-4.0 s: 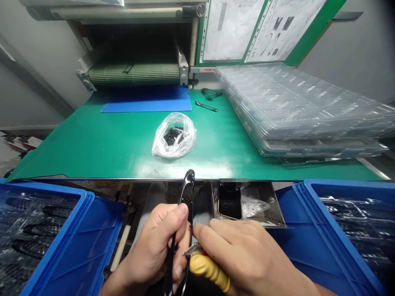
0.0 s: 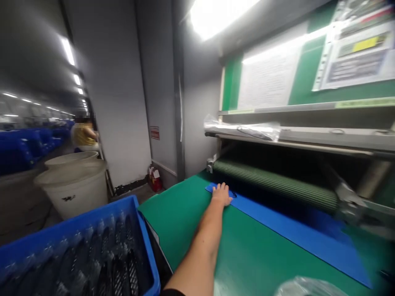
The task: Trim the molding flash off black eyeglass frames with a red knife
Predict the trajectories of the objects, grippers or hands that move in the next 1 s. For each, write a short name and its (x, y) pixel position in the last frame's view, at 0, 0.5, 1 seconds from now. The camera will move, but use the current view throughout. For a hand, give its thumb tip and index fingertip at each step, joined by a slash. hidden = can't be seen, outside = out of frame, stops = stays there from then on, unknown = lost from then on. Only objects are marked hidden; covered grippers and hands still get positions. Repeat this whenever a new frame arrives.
black eyeglass frame: (231, 194) (242, 209) (256, 230)
left hand: (232, 198)/(229, 189) (247, 199)/(244, 193) (236, 217)/(237, 214)

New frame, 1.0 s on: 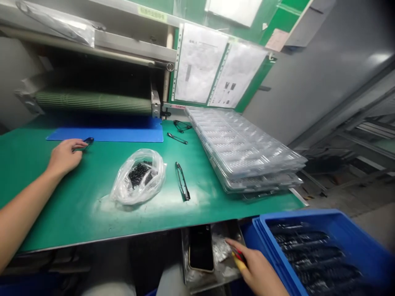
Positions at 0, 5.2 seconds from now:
red utility knife: (239, 256) (207, 250)
right hand: (240, 256)/(224, 236) (206, 255)/(205, 243)

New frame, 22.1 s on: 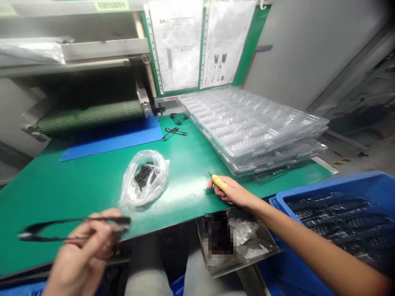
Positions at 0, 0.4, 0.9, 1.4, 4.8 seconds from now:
red utility knife: (214, 178) (176, 235) (134, 243) (121, 252) (158, 270)
black eyeglass frame: (74, 229) (97, 287) (56, 292) outside (101, 257)
left hand: (106, 218)/(106, 232) (137, 262)/(141, 268) (103, 251)/(112, 252) (43, 270)/(83, 255) (99, 260)/(118, 272)
right hand: (210, 176)/(209, 188) (142, 269)/(157, 253) (102, 263)/(116, 265) (105, 272)/(114, 259) (133, 273)/(129, 263)

